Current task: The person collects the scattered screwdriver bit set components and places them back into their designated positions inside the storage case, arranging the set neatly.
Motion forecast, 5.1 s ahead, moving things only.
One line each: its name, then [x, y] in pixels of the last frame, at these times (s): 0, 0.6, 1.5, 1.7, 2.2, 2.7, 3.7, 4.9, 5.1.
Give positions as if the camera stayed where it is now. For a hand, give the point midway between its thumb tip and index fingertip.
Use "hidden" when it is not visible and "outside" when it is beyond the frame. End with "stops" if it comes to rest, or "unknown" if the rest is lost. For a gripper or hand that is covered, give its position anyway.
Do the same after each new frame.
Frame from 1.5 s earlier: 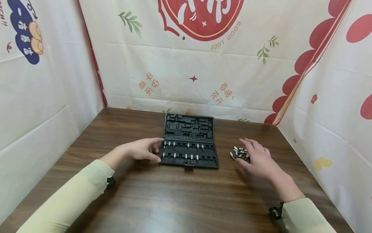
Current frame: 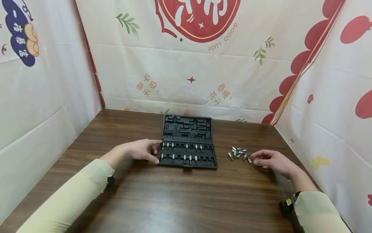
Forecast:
silver socket screwdriver bit: [249, 160] [250, 160] [250, 160] [250, 160] [253, 156] [249, 150] [238, 144] [213, 136] [208, 136]
right hand: [258, 159] [256, 161] [257, 161] [258, 162] [260, 157] [255, 148] [244, 143] [219, 137] [214, 137]

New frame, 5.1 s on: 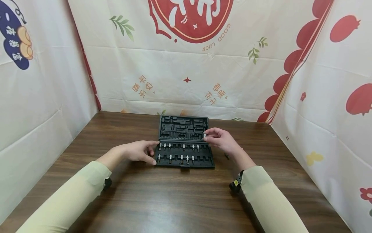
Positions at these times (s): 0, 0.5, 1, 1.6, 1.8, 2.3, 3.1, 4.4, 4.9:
silver socket screwdriver bit: [205, 136] [196, 138] [190, 139] [185, 141] [183, 141] [178, 143] [174, 146] stops
right hand: [210, 136] [202, 138] [196, 139] [190, 140] [189, 141] [183, 143] [180, 145] stops

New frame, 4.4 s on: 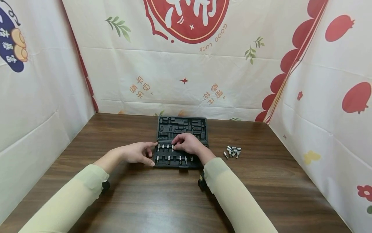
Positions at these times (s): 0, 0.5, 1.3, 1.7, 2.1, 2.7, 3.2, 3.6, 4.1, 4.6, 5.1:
right hand: [179, 146] [179, 146] [179, 146] [179, 146] [182, 143] [188, 142] [199, 142] [208, 141] [221, 140] [234, 141] [244, 145]

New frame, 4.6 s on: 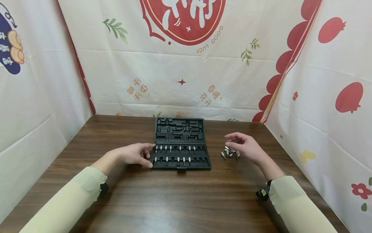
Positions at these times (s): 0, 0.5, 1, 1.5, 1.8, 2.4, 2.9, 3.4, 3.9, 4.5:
silver socket screwdriver bit: [238, 157] [238, 157] [238, 157] [238, 157] [238, 158] [239, 153] [233, 147] [228, 143] [221, 139] [215, 138]
right hand: [231, 141] [241, 145] [245, 152] [245, 156] [244, 158] [244, 154] [239, 147] [234, 143] [228, 138] [221, 138]

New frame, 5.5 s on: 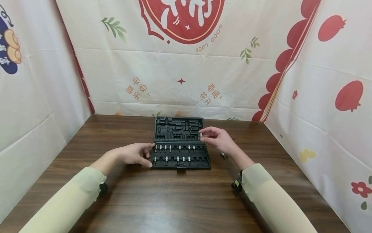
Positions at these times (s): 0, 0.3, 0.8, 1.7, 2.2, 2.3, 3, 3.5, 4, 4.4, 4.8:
silver socket screwdriver bit: [201, 136] [195, 136] [188, 137] [179, 141] [176, 144] stops
right hand: [206, 135] [200, 136] [194, 136] [184, 141] [181, 145] stops

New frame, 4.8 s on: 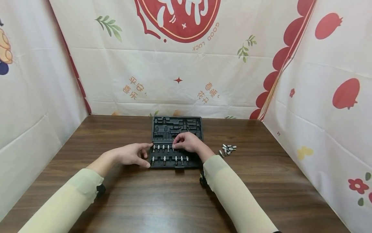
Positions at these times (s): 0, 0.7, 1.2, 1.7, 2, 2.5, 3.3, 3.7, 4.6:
right hand: [179, 146] [178, 145] [178, 145] [178, 145] [178, 145] [178, 144] [187, 139] [195, 135] [226, 141]

